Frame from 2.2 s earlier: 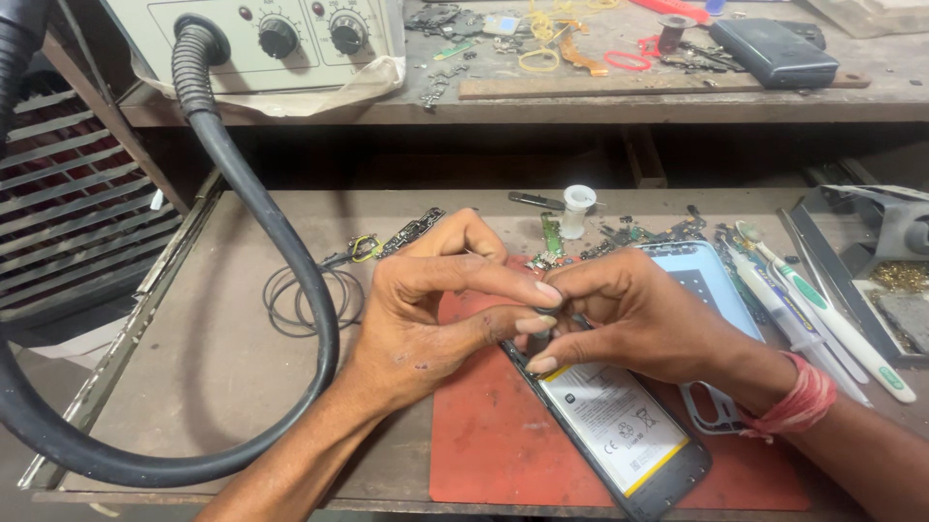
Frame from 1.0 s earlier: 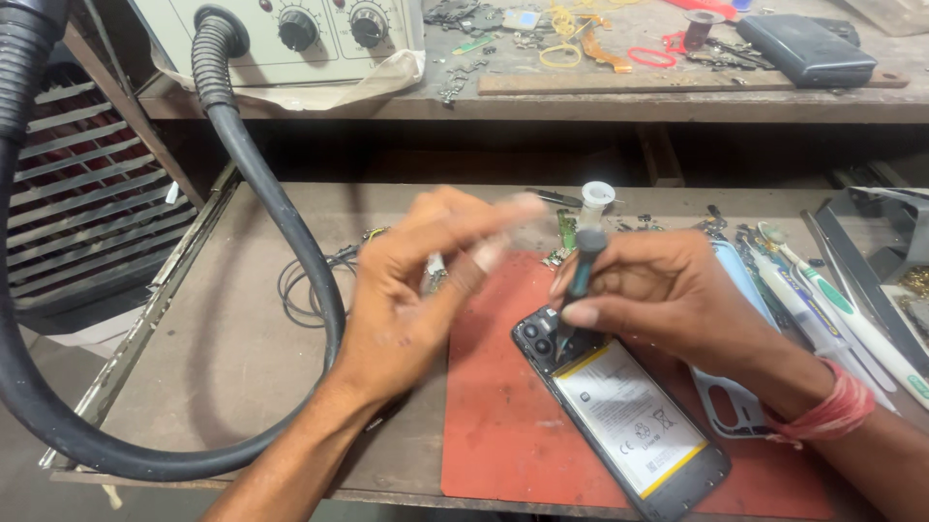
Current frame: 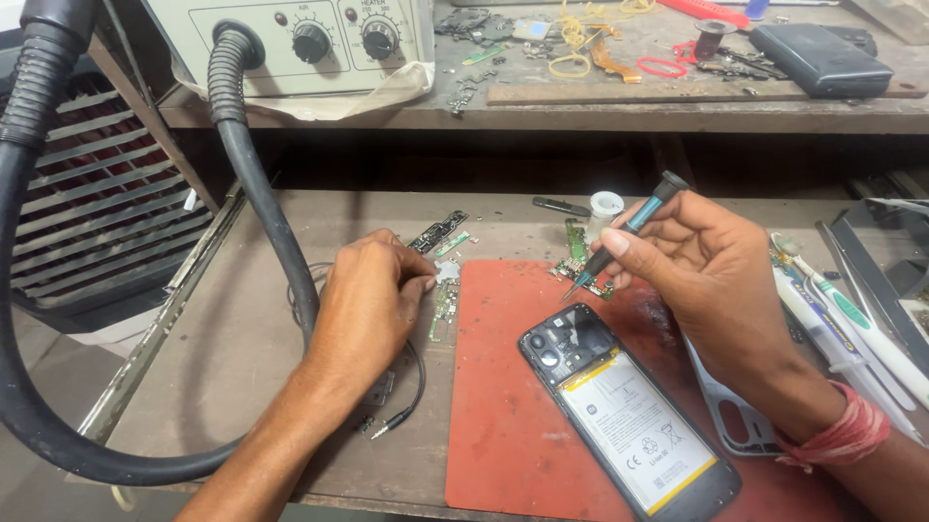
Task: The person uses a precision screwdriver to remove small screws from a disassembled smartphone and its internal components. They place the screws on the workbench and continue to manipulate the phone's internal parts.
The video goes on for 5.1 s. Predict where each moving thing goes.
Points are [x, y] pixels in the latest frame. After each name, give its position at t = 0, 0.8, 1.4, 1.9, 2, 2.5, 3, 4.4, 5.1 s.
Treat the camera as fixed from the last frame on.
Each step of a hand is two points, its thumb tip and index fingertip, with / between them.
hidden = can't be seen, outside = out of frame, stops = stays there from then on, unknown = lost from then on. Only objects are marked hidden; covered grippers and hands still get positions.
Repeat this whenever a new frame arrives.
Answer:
black and teal precision screwdriver: [627, 233] [628, 235] [629, 242] [632, 245] [635, 245] [635, 246] [624, 249] [613, 257] [615, 258]
left hand: [422, 282]/[425, 273] [492, 274]/[495, 271] [518, 290]/[530, 286] [506, 277]/[517, 271] [505, 276]/[518, 272] [508, 276]/[523, 274] [504, 279]/[518, 272] [505, 321]/[516, 315] [525, 330]/[527, 332]
right hand: [619, 239]/[616, 230] [617, 246]/[616, 235] [617, 246]/[615, 231] [618, 248]/[620, 231] [618, 248]/[620, 231] [616, 252]/[618, 232] [608, 254]/[609, 237] [600, 262]/[605, 256] [599, 259]/[607, 255]

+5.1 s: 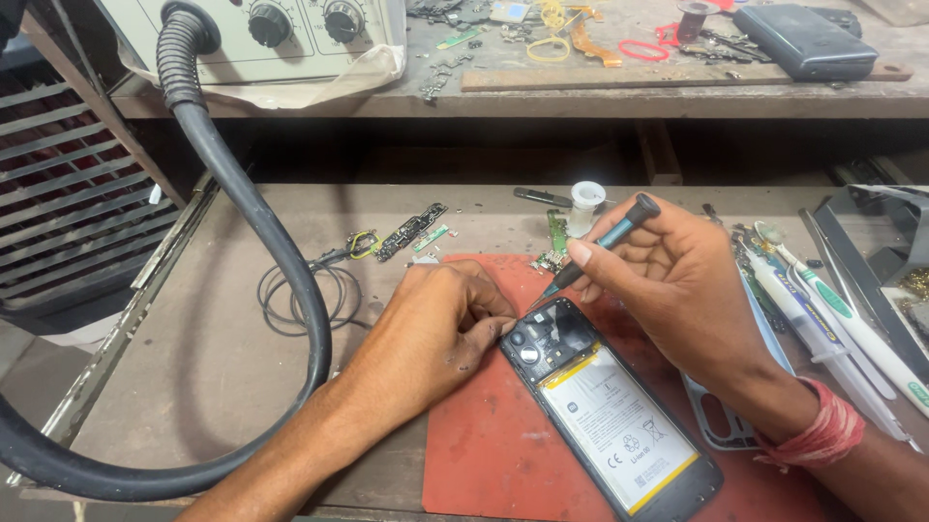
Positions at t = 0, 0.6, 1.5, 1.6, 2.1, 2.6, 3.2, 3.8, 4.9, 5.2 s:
black and teal precision screwdriver: [597, 249] [599, 244] [596, 246] [594, 246] [592, 247] [578, 262] [571, 270] [567, 274] [501, 275] [499, 281]
tiny screw: hidden [518, 308] [511, 300] [513, 303] [510, 308] [502, 327] [503, 335] [503, 336] hidden hidden
left hand: [507, 325]/[509, 327] [512, 315]/[514, 321] [502, 307]/[510, 311] [502, 314]/[509, 318] [498, 313]/[511, 319] [481, 326]/[502, 329] [482, 332]/[501, 327] [485, 342]/[505, 335] [499, 292]/[497, 261] [490, 274]/[504, 247]
right hand: [581, 251]/[589, 247] [587, 245]/[591, 242] [580, 258]/[583, 243] [577, 260]/[577, 242] [580, 262]/[581, 243] [567, 278]/[562, 259] [561, 290]/[554, 273] [558, 296]/[551, 276] [486, 322]/[479, 288] [495, 326]/[478, 314]

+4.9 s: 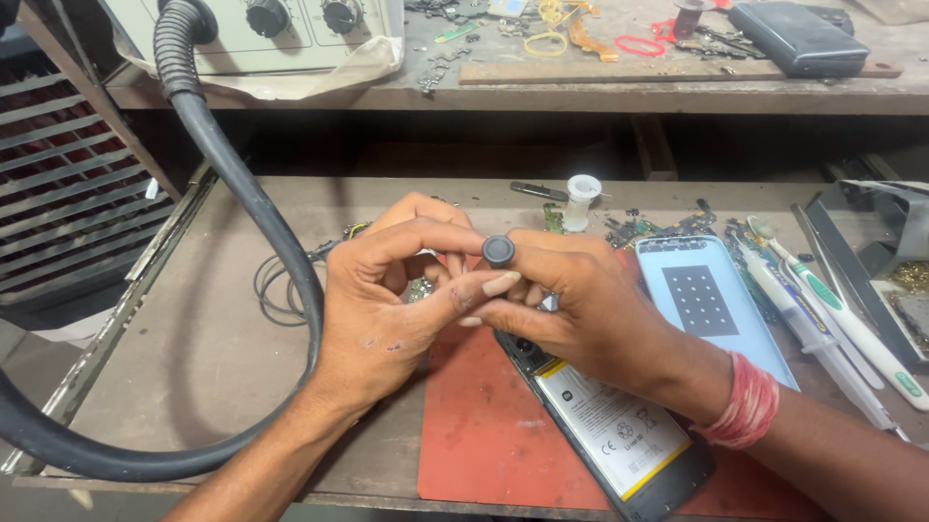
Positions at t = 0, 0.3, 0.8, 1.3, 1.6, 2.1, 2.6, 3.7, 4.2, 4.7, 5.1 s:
left hand: [496, 285]/[494, 255] [487, 267]/[502, 240] [493, 274]/[504, 252] [499, 274]/[512, 215] [466, 255]/[502, 207] [439, 265]/[496, 200] [429, 283]/[508, 211] [426, 284]/[512, 210] [428, 282]/[505, 204] [423, 284]/[498, 209] [424, 292]/[504, 210]
right hand: [483, 316]/[476, 282] [492, 320]/[475, 308] [486, 306]/[481, 288] [484, 304]/[488, 285] [491, 287]/[495, 273] [515, 283]/[491, 267] [488, 298]/[502, 274] [494, 293]/[513, 282] [500, 293]/[487, 271] [500, 289]/[491, 279] [491, 297]/[514, 277]

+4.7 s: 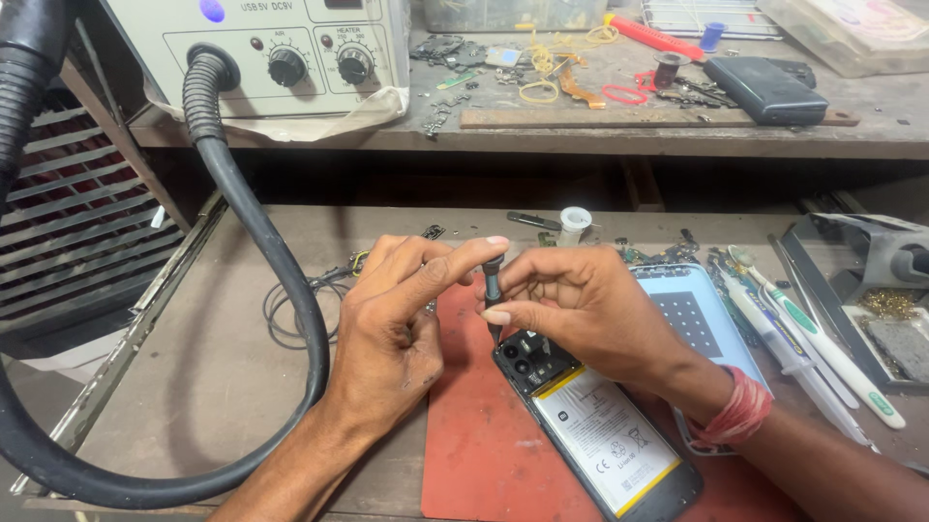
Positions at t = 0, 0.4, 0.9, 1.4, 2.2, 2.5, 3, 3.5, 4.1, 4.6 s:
black and teal precision screwdriver: [493, 294] [497, 296] [495, 295] [497, 295] [498, 291] [502, 291] [530, 255] [544, 243] [548, 239] [554, 231]
left hand: [427, 311]/[496, 244] [427, 318]/[503, 245] [421, 315]/[499, 245] [426, 318]/[503, 245] [425, 313]/[503, 241] [432, 314]/[506, 244] [392, 261]/[418, 199] [402, 303]/[406, 290] [410, 295]/[408, 290] [429, 288]/[428, 285]
right hand: [498, 316]/[489, 306] [489, 323]/[511, 305] [501, 315]/[489, 305] [489, 317]/[514, 309] [500, 317]/[496, 305] [491, 318]/[520, 308] [519, 274]/[521, 262] [532, 261]/[533, 251] [538, 254]/[538, 246] [541, 244]/[545, 234]

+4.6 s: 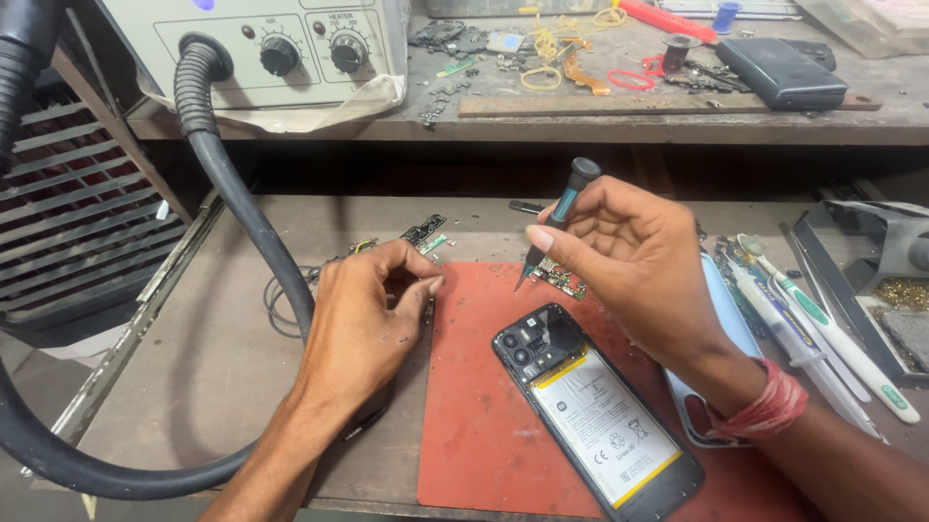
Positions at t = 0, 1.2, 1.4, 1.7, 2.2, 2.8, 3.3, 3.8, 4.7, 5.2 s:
black and teal precision screwdriver: [556, 220] [698, 243] [695, 242] [694, 243] [678, 249] [684, 230] [661, 253] [653, 256] [638, 270] [626, 273]
tiny screw: hidden [572, 271] [571, 270] [570, 271] [568, 271] [597, 285] [603, 322] [599, 328] [592, 342] [594, 341]
left hand: [429, 280]/[428, 277] [556, 262]/[571, 285] [554, 261]/[572, 283] [553, 262]/[569, 282] [549, 262]/[562, 285] [548, 271]/[554, 271] [564, 366]/[587, 334] [560, 377]/[582, 352] [564, 382]/[583, 354] [564, 384]/[584, 356]
right hand: [543, 234]/[547, 224] [665, 242]/[682, 230] [664, 242]/[679, 232] [662, 245]/[677, 233] [644, 263]/[663, 241] [659, 240]/[670, 229] [636, 265]/[648, 259] [628, 273]/[640, 265] [612, 284]/[621, 278] [604, 304]/[609, 287]

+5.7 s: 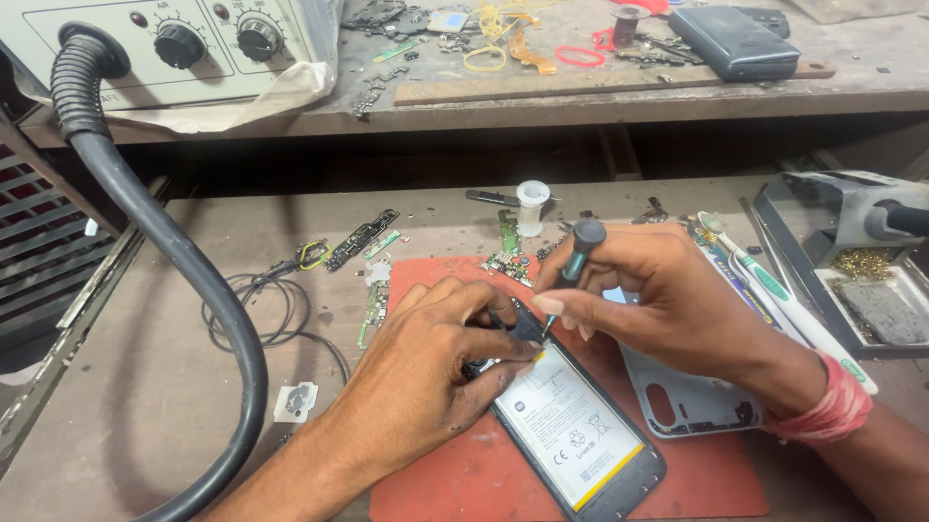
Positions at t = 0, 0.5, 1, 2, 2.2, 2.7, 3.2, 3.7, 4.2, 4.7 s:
black and teal precision screwdriver: [572, 271] [573, 266] [557, 281] [563, 283] [563, 288] [559, 284] [555, 276] stops
left hand: [517, 383]/[533, 358] [560, 291]/[541, 185] [565, 250]/[572, 218] [568, 264]/[578, 233] [569, 270]/[583, 241] [558, 268]/[571, 239] [545, 260]/[555, 230] [537, 256]/[552, 221] [539, 254]/[554, 223] [547, 254]/[562, 223]
right hand: [550, 308]/[545, 293] [550, 308]/[555, 285] [569, 292]/[547, 266] [554, 303]/[533, 272] [554, 305]/[529, 255] [549, 303]/[530, 261] [546, 305]/[542, 278] [553, 300]/[539, 277] [560, 290]/[543, 272] [554, 290]/[524, 269]

